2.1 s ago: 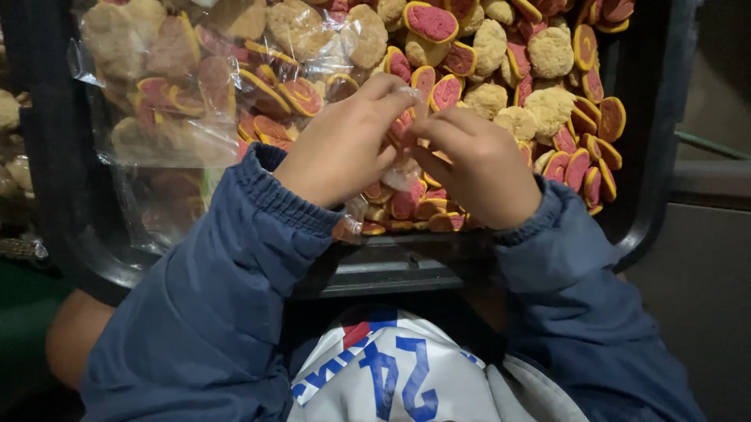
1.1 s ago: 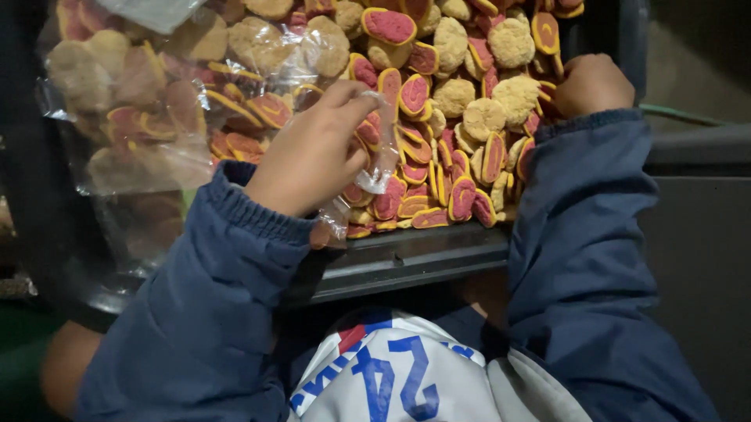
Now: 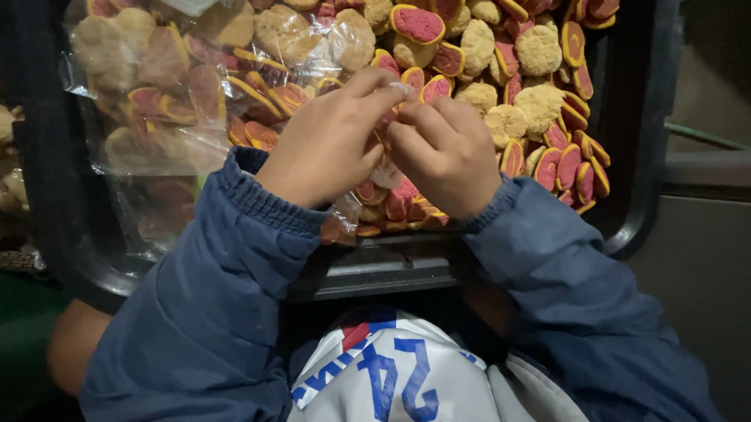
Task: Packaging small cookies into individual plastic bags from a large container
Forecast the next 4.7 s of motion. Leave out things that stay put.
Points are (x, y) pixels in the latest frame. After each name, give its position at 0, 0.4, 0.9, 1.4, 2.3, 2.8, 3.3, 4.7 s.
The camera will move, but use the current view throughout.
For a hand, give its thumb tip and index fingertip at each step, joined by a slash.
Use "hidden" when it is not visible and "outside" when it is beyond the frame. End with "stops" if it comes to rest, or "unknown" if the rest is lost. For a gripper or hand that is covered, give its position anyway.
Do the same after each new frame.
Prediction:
clear plastic cookie bag: (386, 141) (384, 141) (393, 143) (390, 140) (390, 140) (404, 134) (399, 133) (398, 139)
pink and yellow oval cookie: (582, 80) (582, 80) (582, 80) (607, 7) hidden hidden hidden hidden
right hand: (386, 124)/(391, 127) (382, 148)/(393, 161) (597, 75)/(603, 62) (598, 33)/(617, 8) (407, 153)/(396, 142) (582, 78)/(573, 66) (590, 70)/(596, 62) (416, 139)/(405, 128)

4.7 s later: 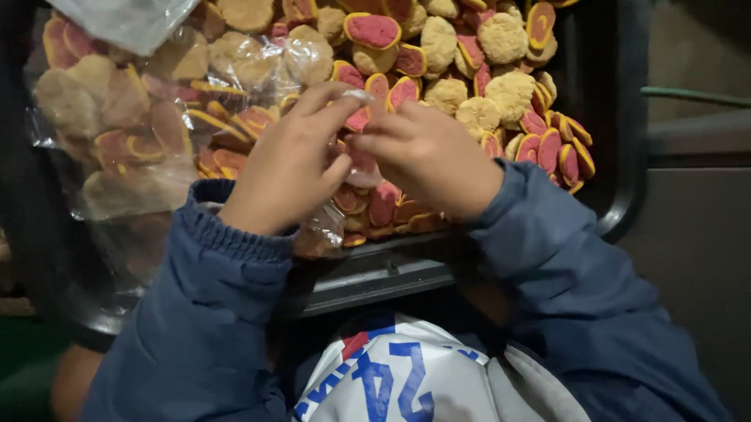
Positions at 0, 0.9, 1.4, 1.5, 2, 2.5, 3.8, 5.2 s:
pink and yellow oval cookie: hidden (557, 46) (349, 150) (347, 151) hidden hidden hidden hidden
pink and yellow swirl cookie: (540, 25) (540, 25) (540, 25) (540, 25) (540, 25) (540, 22) (365, 129) hidden
left hand: (339, 155)/(367, 102) (329, 152)/(354, 101) (335, 159)/(359, 104) (335, 159)/(360, 104) (332, 157)/(359, 100) (330, 153)/(354, 104) (328, 152)/(349, 99) (331, 143)/(350, 94)
right hand: (376, 147)/(363, 138) (552, 47)/(565, 59) (363, 149)/(357, 149) (362, 154)/(356, 162) (377, 146)/(360, 135) (529, 38)/(528, 25) (393, 122)/(393, 109) (410, 85)/(416, 78)

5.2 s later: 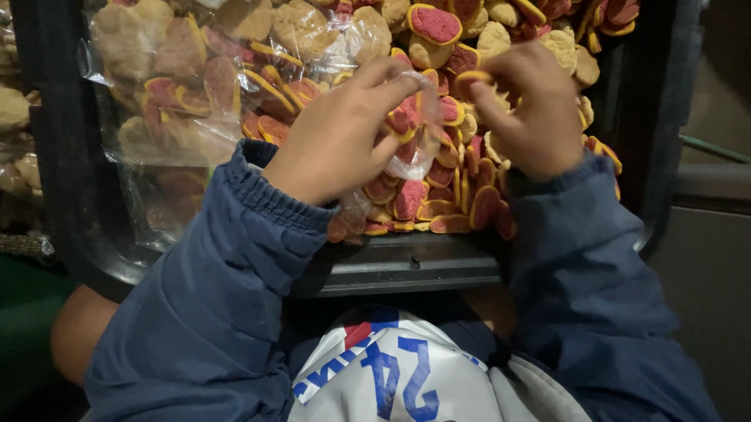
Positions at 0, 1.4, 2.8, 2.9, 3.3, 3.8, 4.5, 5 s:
clear plastic cookie bag: (411, 131) (410, 131) (455, 127) (454, 126) (457, 168) (471, 76) (492, 172) (482, 172)
left hand: (390, 126)/(419, 81) (388, 133)/(433, 81) (427, 143)/(416, 122) (430, 144)/(412, 131) (419, 114)/(383, 117) (413, 102)/(395, 103) (489, 180)/(478, 130) (455, 155)/(433, 121)
right hand: (475, 82)/(481, 76) (426, 160)/(407, 147) (473, 145)/(512, 126) (469, 154)/(507, 136) (496, 130)/(516, 129) (528, 111)/(538, 109) (531, 163)/(555, 153) (520, 165)/(511, 168)

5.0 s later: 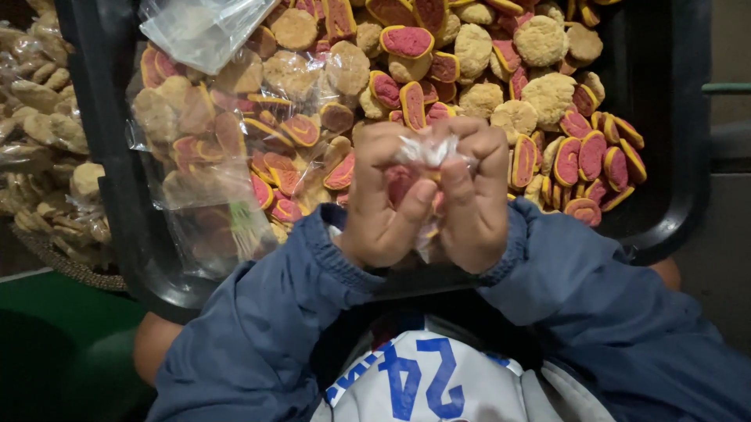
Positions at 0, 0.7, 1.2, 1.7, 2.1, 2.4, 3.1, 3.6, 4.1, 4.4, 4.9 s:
clear plastic cookie bag: (422, 176) (413, 167) (429, 176) (404, 74) (400, 130) (413, 160) (424, 168) (401, 152) (406, 151) (406, 147) (418, 154)
left hand: (393, 164)/(367, 139) (399, 162)/(366, 118) (423, 189)/(418, 172) (363, 95)/(360, 96) (399, 136)/(402, 94) (408, 151)/(410, 126) (418, 139)/(413, 138) (409, 134)/(395, 129) (400, 126)/(386, 118) (409, 133)/(395, 122) (425, 161)/(418, 140)
right hand: (455, 164)/(456, 168) (446, 144)/(453, 163) (441, 152)/(441, 164) (439, 92)/(461, 102) (409, 156)/(410, 140) (417, 136)/(413, 128) (416, 122)/(424, 128) (411, 135)/(418, 132) (415, 129)/(420, 119) (415, 129)/(429, 127) (431, 144)/(442, 143)

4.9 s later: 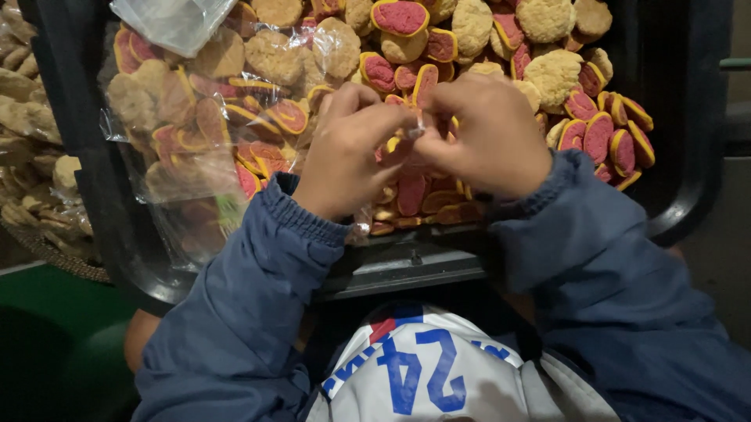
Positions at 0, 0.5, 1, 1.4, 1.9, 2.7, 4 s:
clear plastic cookie bag: (411, 141) (398, 130) (408, 105) (398, 103) (392, 151) (408, 142) (398, 113)
left hand: (419, 149)/(410, 126) (399, 118)/(393, 108) (389, 106)/(366, 122) (365, 88)/(367, 90) (401, 135)/(403, 111) (412, 134)/(408, 125) (403, 116)/(397, 123)
right hand: (425, 130)/(436, 128) (404, 111)/(414, 106) (448, 64)/(449, 67) (445, 82)/(446, 88) (411, 121)/(417, 118) (409, 116)/(413, 119) (403, 112)/(418, 114)

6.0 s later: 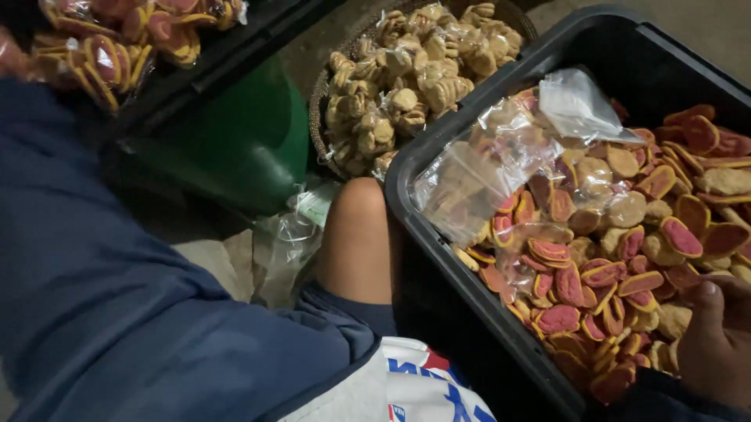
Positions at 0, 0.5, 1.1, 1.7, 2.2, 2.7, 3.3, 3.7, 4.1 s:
empty clear plastic bag: (546, 188) (546, 188) (546, 188) (546, 188) (577, 252) (578, 263) (575, 283) (612, 273) (585, 268)
left hand: outside/(7, 71) (277, 53)/(277, 30) (518, 102)/(512, 99) (539, 84)/(531, 83) (688, 260)/(697, 259) (666, 247)/(659, 242) (657, 261)/(648, 246) (644, 229)/(657, 239) (661, 261)/(667, 235)
right hand: (712, 289)/(699, 286) (696, 282)/(695, 279) (716, 274)/(707, 272) (704, 277)/(697, 273) (687, 265)/(692, 262) (701, 258)/(706, 253) (671, 262)/(672, 280) (715, 279)/(713, 274) (668, 283)/(666, 247)

